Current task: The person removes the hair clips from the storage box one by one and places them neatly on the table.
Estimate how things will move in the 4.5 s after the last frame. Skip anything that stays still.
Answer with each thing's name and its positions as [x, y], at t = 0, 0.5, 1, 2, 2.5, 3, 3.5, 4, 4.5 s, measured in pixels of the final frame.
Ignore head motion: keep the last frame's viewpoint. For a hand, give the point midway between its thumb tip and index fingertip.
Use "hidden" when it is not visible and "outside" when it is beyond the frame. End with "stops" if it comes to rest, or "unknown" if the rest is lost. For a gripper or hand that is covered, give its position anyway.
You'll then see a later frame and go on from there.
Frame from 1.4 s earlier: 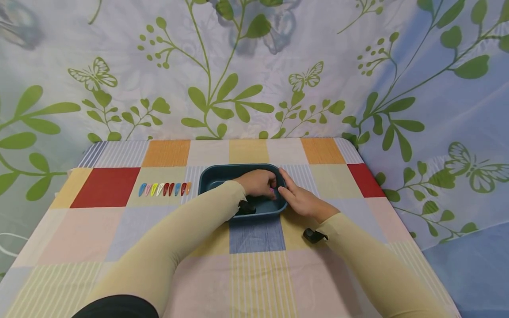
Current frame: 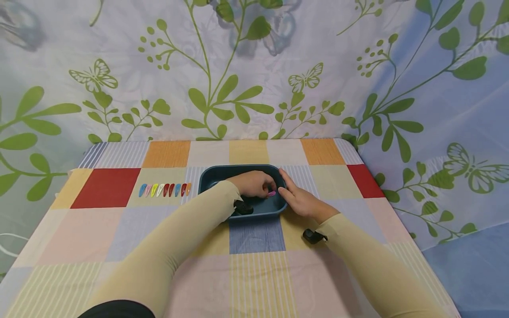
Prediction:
pink hair clip: [271, 193] [273, 186] [268, 173] [180, 165] [139, 175] [135, 184] stops
left hand: [275, 193] [276, 187] [272, 173] [185, 166] [145, 176] [139, 186] stops

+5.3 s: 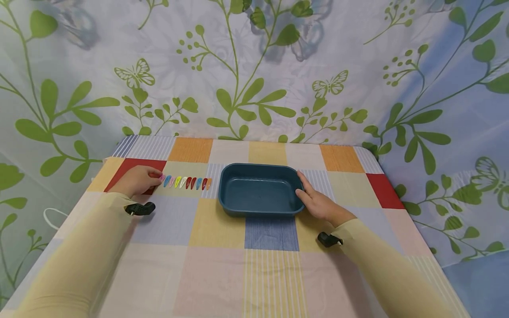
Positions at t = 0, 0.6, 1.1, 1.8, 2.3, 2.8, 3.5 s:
left hand: [165, 181] [163, 181] [165, 165] [188, 157] [194, 161] [200, 169] [210, 173]

